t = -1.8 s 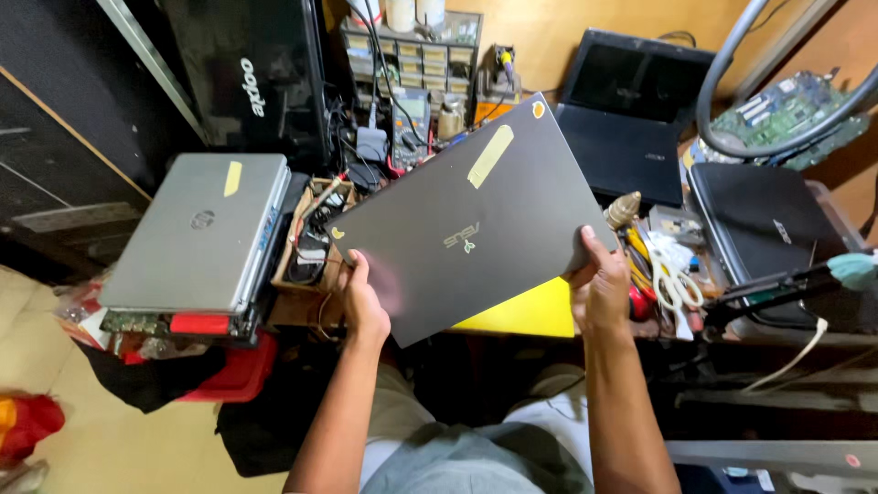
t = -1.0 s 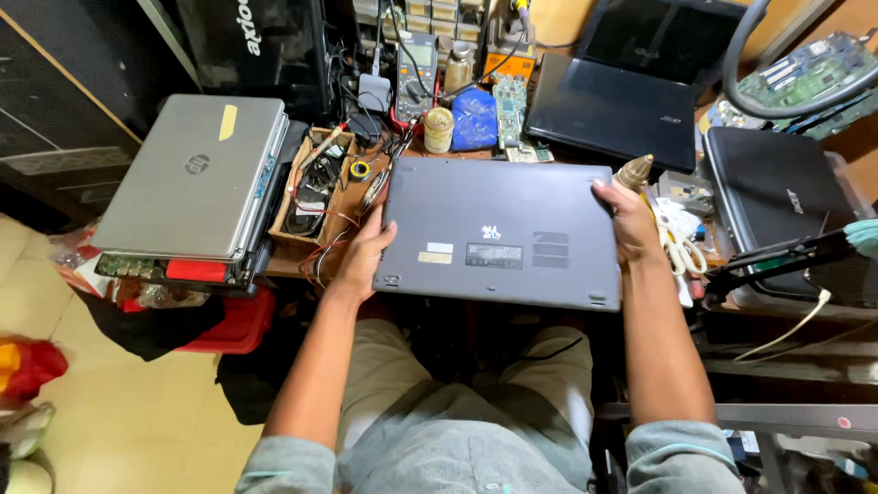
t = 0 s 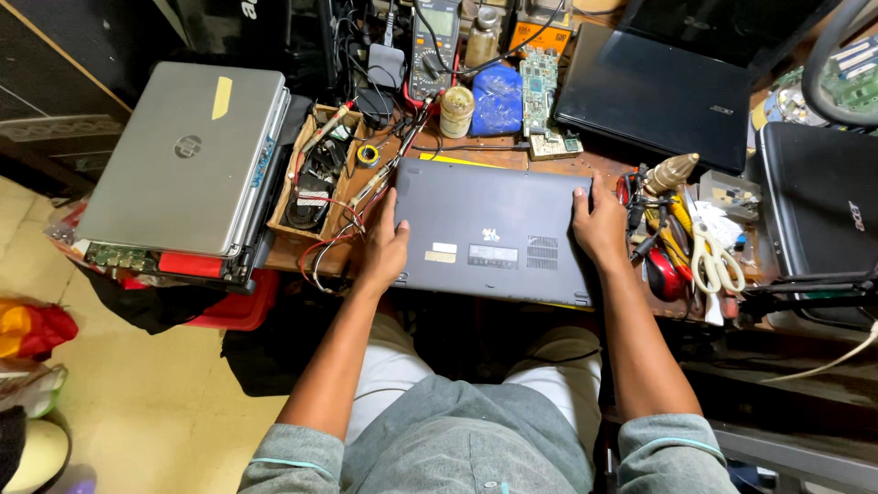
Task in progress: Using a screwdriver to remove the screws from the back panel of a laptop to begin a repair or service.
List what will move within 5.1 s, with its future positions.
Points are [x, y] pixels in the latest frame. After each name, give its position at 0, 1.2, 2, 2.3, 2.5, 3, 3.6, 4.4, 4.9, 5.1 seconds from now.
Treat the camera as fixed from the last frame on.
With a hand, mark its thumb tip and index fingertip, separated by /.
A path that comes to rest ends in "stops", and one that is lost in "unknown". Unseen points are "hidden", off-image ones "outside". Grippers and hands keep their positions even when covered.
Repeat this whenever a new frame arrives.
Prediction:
red-handled screwdriver: hidden hidden [623, 215] [626, 204] [610, 201] [621, 205] [571, 250] [540, 247] stops
left hand: [404, 225]/[393, 189] [458, 228]/[444, 201] [477, 246]/[471, 226] [473, 242]/[470, 225] [472, 245]/[469, 227] [471, 242]/[469, 227] stops
right hand: [579, 191]/[594, 171] [592, 239]/[585, 236] [624, 248]/[615, 249] [644, 236]/[623, 246] [625, 241]/[607, 253] [617, 255]/[600, 252] [521, 275]/[529, 265] [505, 271]/[512, 266] stops

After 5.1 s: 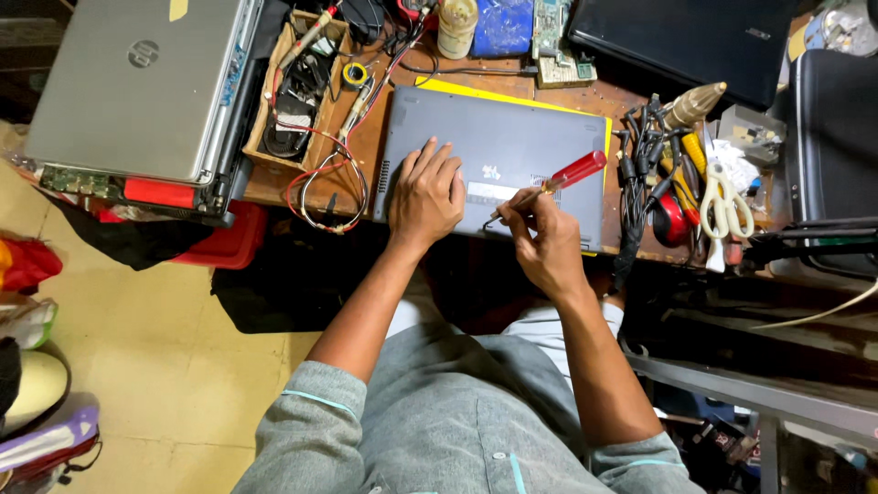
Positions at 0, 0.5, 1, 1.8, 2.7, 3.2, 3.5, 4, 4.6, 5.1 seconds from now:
red-handled screwdriver: [546, 187] [532, 190] [536, 190] [521, 186] [520, 191] [526, 190] [518, 186] [520, 183] [511, 181] [580, 172]
left hand: [459, 175]/[459, 163] [460, 177]/[459, 167] [459, 175]/[458, 164] [501, 225]/[498, 229] [510, 207]/[517, 221] [512, 213]/[520, 213] [503, 207]/[504, 208] [494, 244]/[491, 207] [492, 242]/[486, 216] [499, 237]/[488, 222]
right hand: [504, 209]/[512, 210] [496, 215]/[498, 218] [499, 211]/[502, 212] [497, 197]/[500, 174] [562, 141]/[519, 156] [576, 139]/[523, 158] [513, 187]/[510, 161] [497, 197]/[495, 186] [488, 205]/[491, 202] [538, 191]/[533, 181]

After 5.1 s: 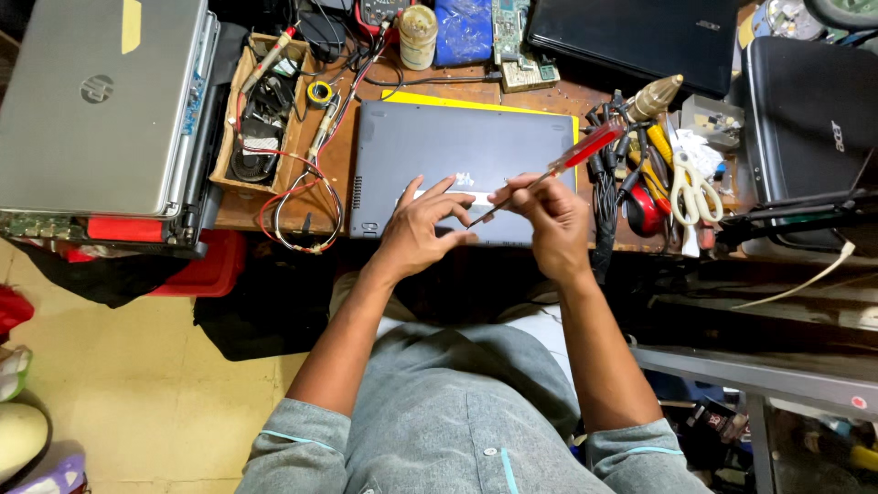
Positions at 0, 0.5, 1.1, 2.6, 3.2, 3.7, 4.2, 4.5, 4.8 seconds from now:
red-handled screwdriver: [550, 172] [613, 176] [663, 202] [647, 198] [657, 201] [642, 201] [638, 195] [637, 199] [637, 208]
left hand: [478, 241]/[466, 227] [512, 199]/[511, 199] [547, 252]/[545, 203] [602, 252]/[604, 214] [573, 259]/[584, 206] stops
right hand: [511, 194]/[505, 184] [573, 182]/[575, 177] [621, 205]/[625, 204] [700, 167]/[681, 171] [732, 188]/[663, 183] [612, 209]/[612, 201] [611, 206]/[606, 195] [610, 206]/[608, 201] [603, 209]/[610, 202]

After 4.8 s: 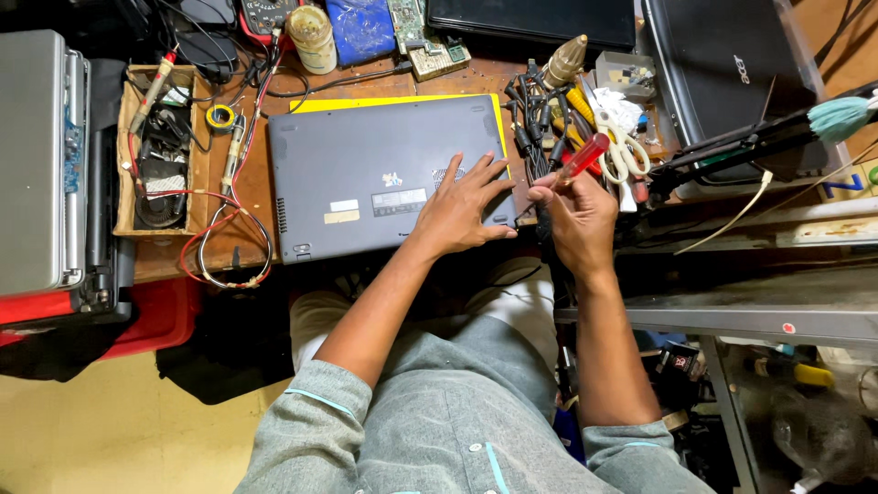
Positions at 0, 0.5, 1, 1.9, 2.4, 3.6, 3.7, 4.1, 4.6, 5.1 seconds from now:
red-handled screwdriver: [561, 180] [567, 168] [614, 153] [570, 101] [538, 94] [540, 92] [540, 89] [540, 84] stops
left hand: [513, 237]/[514, 185] [514, 238]/[515, 187] [512, 222]/[505, 209] [486, 184]/[486, 160] [488, 185]/[488, 164] [385, 137]/[402, 125] [384, 138]/[400, 124] [386, 137]/[402, 127] stops
right hand: [529, 186]/[534, 178] [538, 184]/[537, 176] [576, 161]/[572, 156] [546, 108]/[536, 107] [521, 103]/[521, 99] [553, 82]/[542, 49] [559, 81]/[538, 68] [521, 91]/[514, 74] [509, 94]/[512, 94] [513, 98]/[513, 89]

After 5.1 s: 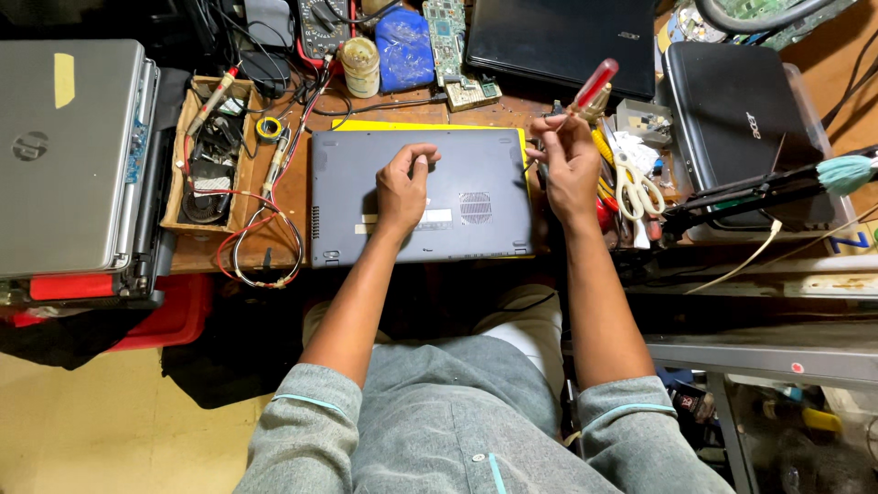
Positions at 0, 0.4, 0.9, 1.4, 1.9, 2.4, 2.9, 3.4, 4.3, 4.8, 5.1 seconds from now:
red-handled screwdriver: [568, 117] [591, 116] [547, 126] [478, 138] [438, 151] [437, 140] [423, 143] [428, 139] [433, 140] [431, 146] [423, 139]
left hand: [421, 159]/[437, 152] [438, 164]/[443, 153] [450, 169]/[452, 172] [407, 143]/[433, 144] [414, 157]/[432, 150] [425, 179]/[436, 182] [425, 174]/[439, 169] [429, 174]/[439, 173] [409, 168]/[422, 169] [377, 181]/[384, 174] [385, 189]/[393, 183]
right hand: [541, 131]/[542, 122] [559, 126]/[555, 120] [520, 131]/[518, 124] [455, 154]/[450, 150] [423, 166]/[428, 165] [453, 88]/[440, 114] [438, 81]/[412, 92] [451, 86]/[417, 95] [420, 149]/[412, 151] [421, 158]/[409, 162] [417, 163]/[405, 162]

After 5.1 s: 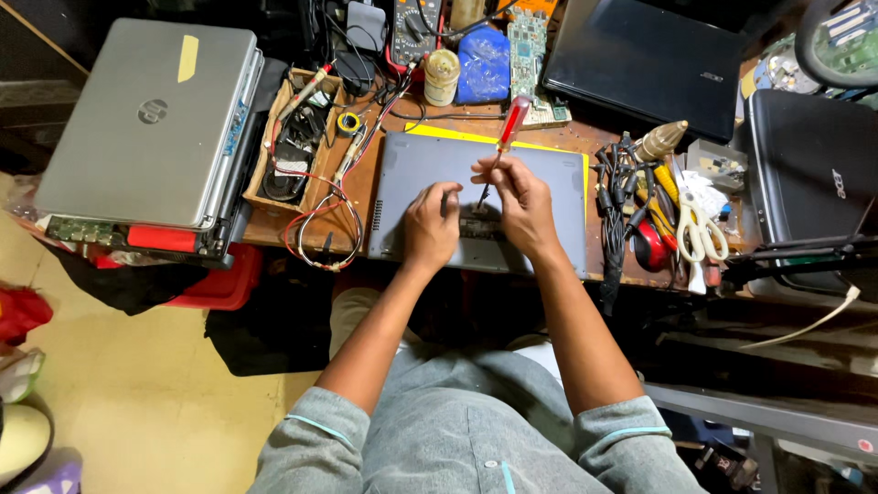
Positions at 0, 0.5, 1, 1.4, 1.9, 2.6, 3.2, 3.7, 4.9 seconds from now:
red-handled screwdriver: [499, 152] [504, 161] [510, 167] [512, 168] [542, 160] [527, 165] [399, 198] [366, 214] [353, 212]
left hand: [450, 195]/[460, 190] [460, 200]/[466, 197] [462, 199]/[468, 198] [477, 213]/[472, 203] [473, 215]/[473, 202] [424, 209]/[431, 200] [360, 241]/[375, 226] [375, 236]/[382, 228] [367, 216]/[368, 222]
right hand: [489, 173]/[479, 172] [488, 174]/[487, 180] [484, 174]/[488, 177] [493, 173]/[487, 169] [517, 171]/[504, 163] [499, 171]/[500, 166] [375, 219]/[372, 225] [354, 228]/[357, 218] [339, 227]/[353, 217]

